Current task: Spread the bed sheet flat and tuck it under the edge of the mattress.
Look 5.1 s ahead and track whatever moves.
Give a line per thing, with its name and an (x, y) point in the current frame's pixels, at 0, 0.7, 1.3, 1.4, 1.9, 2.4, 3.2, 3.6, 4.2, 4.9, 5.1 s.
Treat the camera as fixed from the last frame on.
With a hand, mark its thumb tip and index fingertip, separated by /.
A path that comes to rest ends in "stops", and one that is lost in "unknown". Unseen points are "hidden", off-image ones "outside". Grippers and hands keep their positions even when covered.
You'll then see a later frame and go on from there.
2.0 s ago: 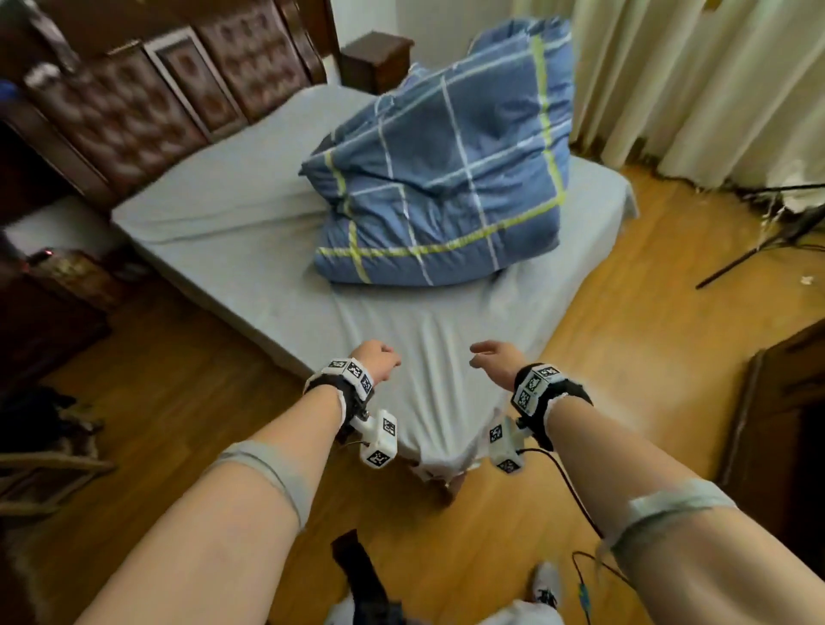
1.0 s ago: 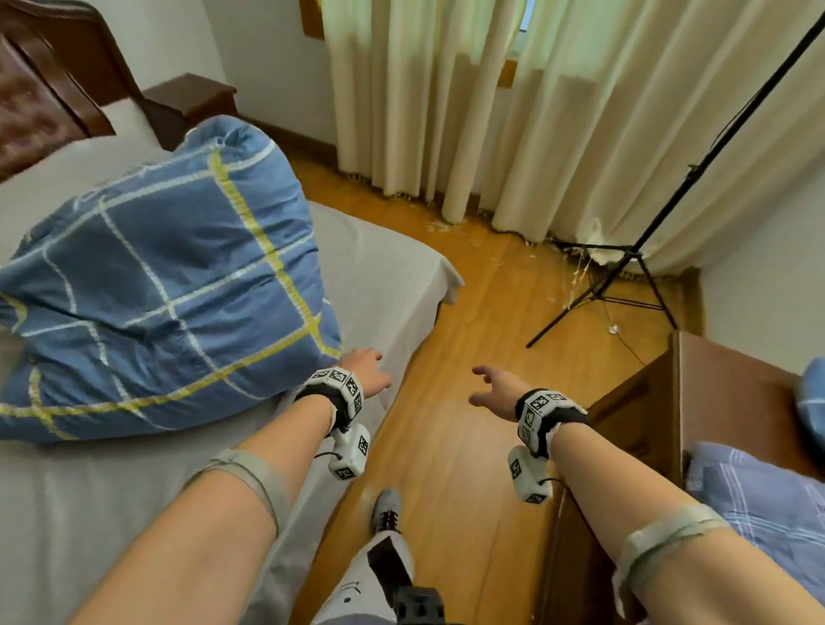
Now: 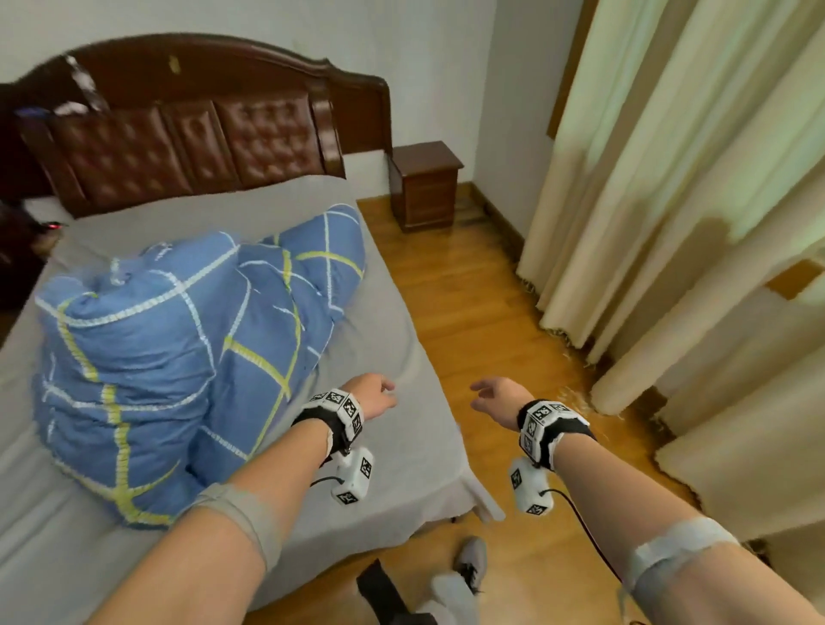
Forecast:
gray bed sheet: (355, 335) (355, 335) (355, 335) (355, 335) (355, 335) (355, 335) (302, 192) (309, 188) (304, 182) (294, 199) (305, 195)
left hand: (394, 403)/(390, 390) (480, 253)/(471, 253) (459, 184)/(453, 190) (455, 168)/(449, 174) (402, 130)/(395, 134) (357, 135)/(349, 140) (343, 187)/(342, 193) (354, 184)/(354, 188) (343, 173)/(341, 178) (341, 191)/(321, 190) (344, 184)/(335, 187)
right hand: (469, 404)/(472, 390) (539, 258)/(533, 258) (489, 175)/(482, 177) (482, 162)/(474, 164) (424, 130)/(419, 133) (367, 128)/(366, 133) (347, 182)/(351, 184) (357, 173)/(360, 176) (351, 173)/(354, 175) (336, 184)/(325, 176) (345, 180)/(340, 176)

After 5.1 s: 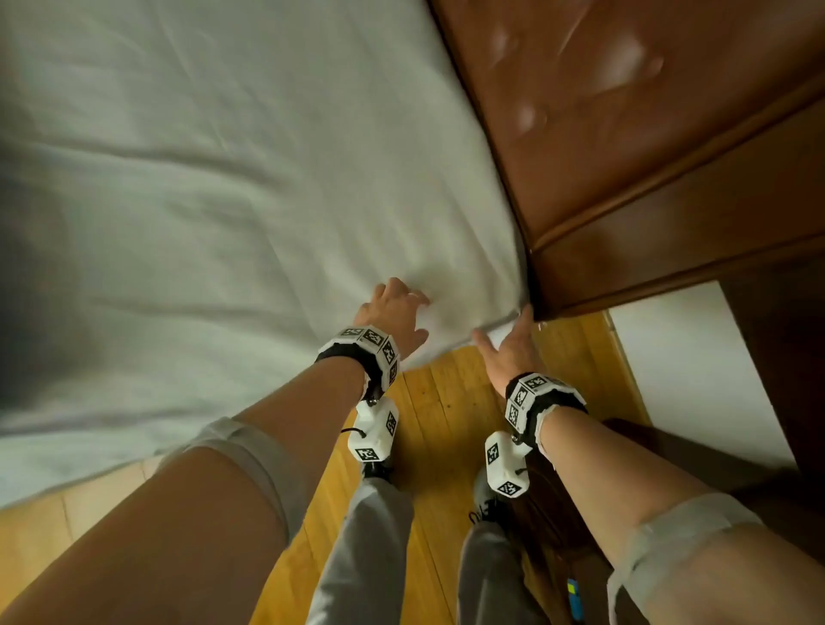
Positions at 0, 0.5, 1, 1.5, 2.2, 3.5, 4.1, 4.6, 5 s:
gray bed sheet: (232, 206) (312, 286) (333, 305) (340, 305) (374, 329) (383, 335) (378, 331) stops
left hand: (424, 333)/(425, 294) (445, 383)/(424, 372) (433, 348)/(429, 356) (418, 361)/(428, 356) (427, 385)/(419, 363) (436, 380)/(426, 354) (437, 374)/(425, 366) stops
right hand: (477, 329)/(527, 301) (519, 365)/(551, 339) (494, 343)/(504, 355) (481, 348)/(479, 349) (502, 354)/(484, 339) (496, 343)/(492, 337) (508, 317)/(474, 314) (503, 328)/(485, 329) (497, 315)/(479, 311)

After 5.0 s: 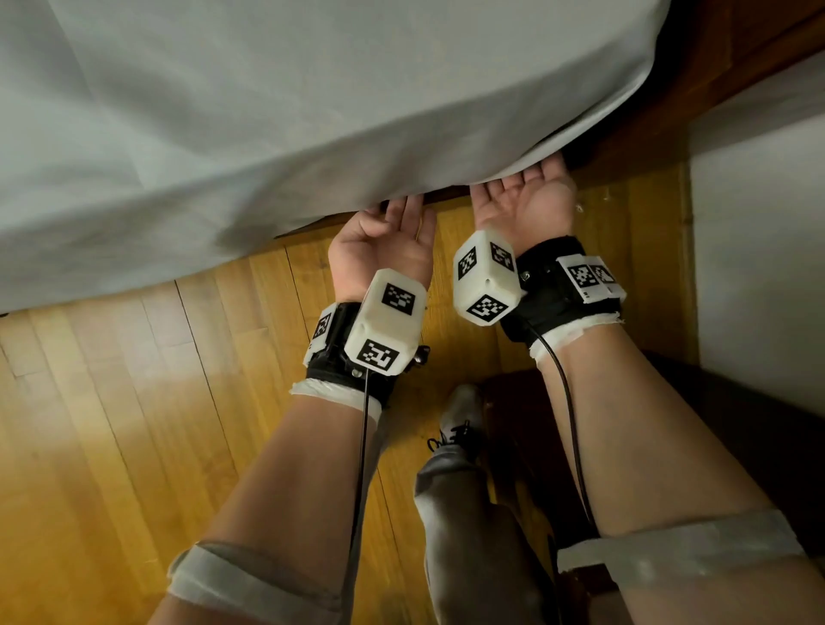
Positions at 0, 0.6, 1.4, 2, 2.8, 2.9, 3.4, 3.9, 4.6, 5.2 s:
gray bed sheet: (284, 122) hidden hidden hidden hidden hidden hidden hidden outside outside
left hand: (404, 228)/(379, 211) (335, 253)/(362, 230) unknown
right hand: (541, 136)/(505, 131) (487, 253)/(459, 243) unknown

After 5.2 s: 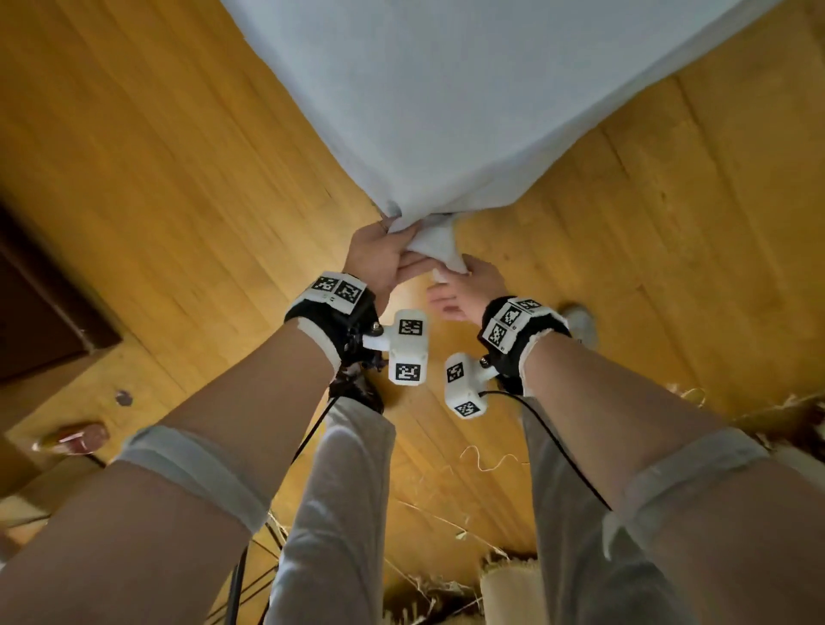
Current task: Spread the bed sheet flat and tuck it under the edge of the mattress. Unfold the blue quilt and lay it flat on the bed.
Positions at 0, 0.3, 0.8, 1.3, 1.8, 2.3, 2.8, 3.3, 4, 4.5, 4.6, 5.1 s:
gray bed sheet: (464, 90) (476, 53) (454, 141) (464, 144) (478, 160) (467, 157) (464, 144) (458, 146) hidden hidden hidden hidden
left hand: (421, 223)/(425, 224) (386, 214)/(390, 215) (397, 204)/(404, 196) (377, 194)/(394, 186) (363, 187)/(352, 190) (423, 219)/(413, 232) (407, 204)/(406, 197) (394, 198)/(394, 193) (294, 280)/(310, 285) unknown
right hand: (433, 265)/(433, 283) (490, 212)/(484, 198) (537, 202)/(509, 188) (547, 147)/(483, 155) (524, 199)/(530, 178) (526, 183)/(498, 190) (554, 185)/(497, 189) (539, 171)/(503, 176) (451, 256)/(444, 274) unknown

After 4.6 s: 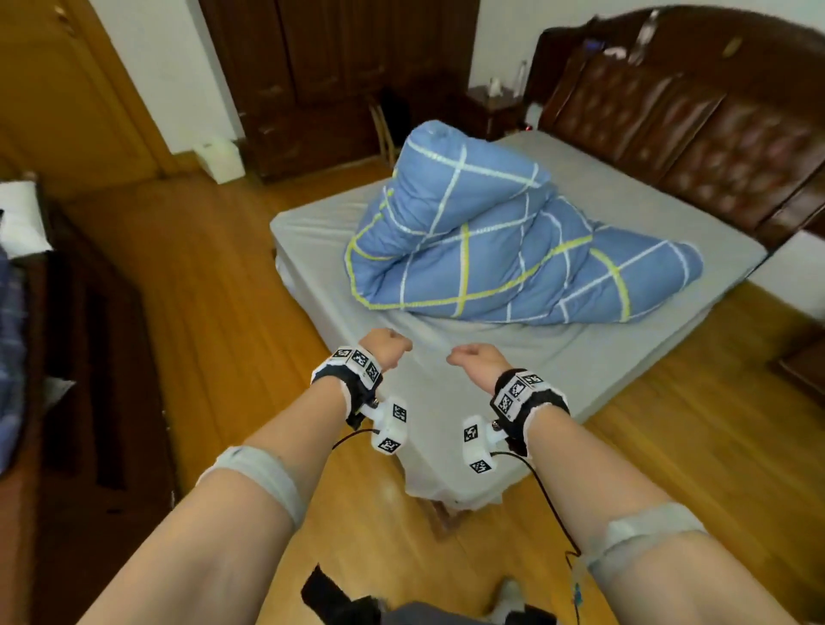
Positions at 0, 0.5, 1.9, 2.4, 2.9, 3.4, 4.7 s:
blue checked quilt: (496, 245) (496, 245) (436, 210) (426, 175) (392, 158) (367, 152) (346, 153)
left hand: (410, 346)/(407, 352) (379, 290)/(376, 281) (416, 156)/(424, 147) (366, 104)/(368, 105) (306, 82)/(307, 86) (276, 120)/(274, 122) (364, 148)/(383, 143)
right hand: (446, 362)/(449, 360) (429, 290)/(453, 272) (424, 165)/(463, 163) (355, 121)/(406, 126) (315, 100)/(358, 97) (298, 122)/(318, 133) (342, 174)/(369, 182)

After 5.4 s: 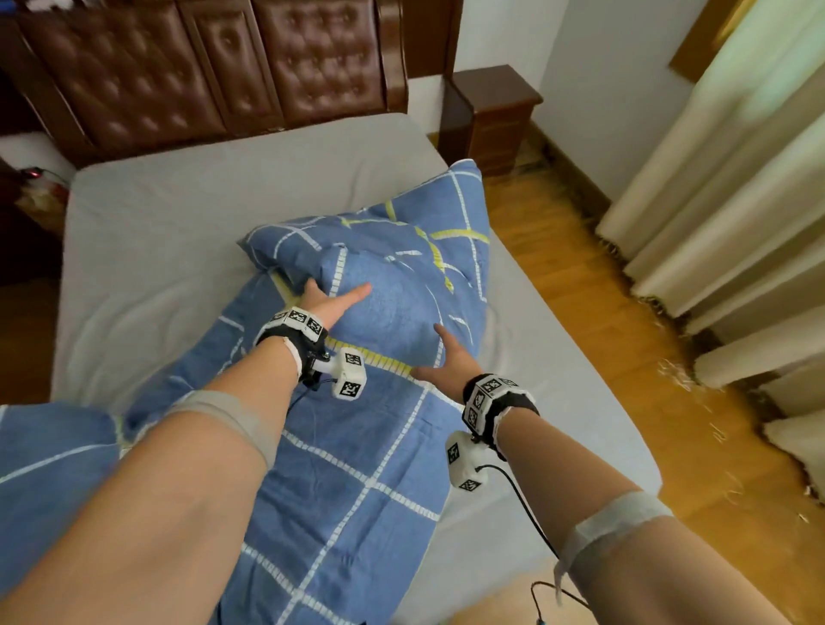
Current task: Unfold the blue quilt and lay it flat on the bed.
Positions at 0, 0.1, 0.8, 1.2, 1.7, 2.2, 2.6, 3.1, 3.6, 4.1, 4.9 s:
blue checked quilt: (335, 399) (336, 401) (385, 396) (530, 429) (329, 419) (329, 419) (329, 419) (541, 391) (668, 364) (822, 312) (670, 131)
left hand: (370, 281)/(318, 281) (378, 281)/(347, 290) (607, 340)/(573, 303) (765, 461)/(733, 448) (675, 451)/(651, 445) (651, 392)/(646, 391) (665, 411)/(629, 412) (610, 427)/(598, 438) (716, 344)/(706, 351) outside/(779, 234) (621, 66)/(606, 84)
right hand: (412, 371)/(437, 325) (410, 367)/(441, 315) (571, 364)/(585, 367) (780, 445)/(769, 435) (704, 442)/(679, 413) (697, 375)/(671, 351) (674, 376)/(638, 366) (642, 405)/(624, 394) (731, 363)/(690, 309) (784, 202)/(758, 201) (642, 34)/(628, 43)

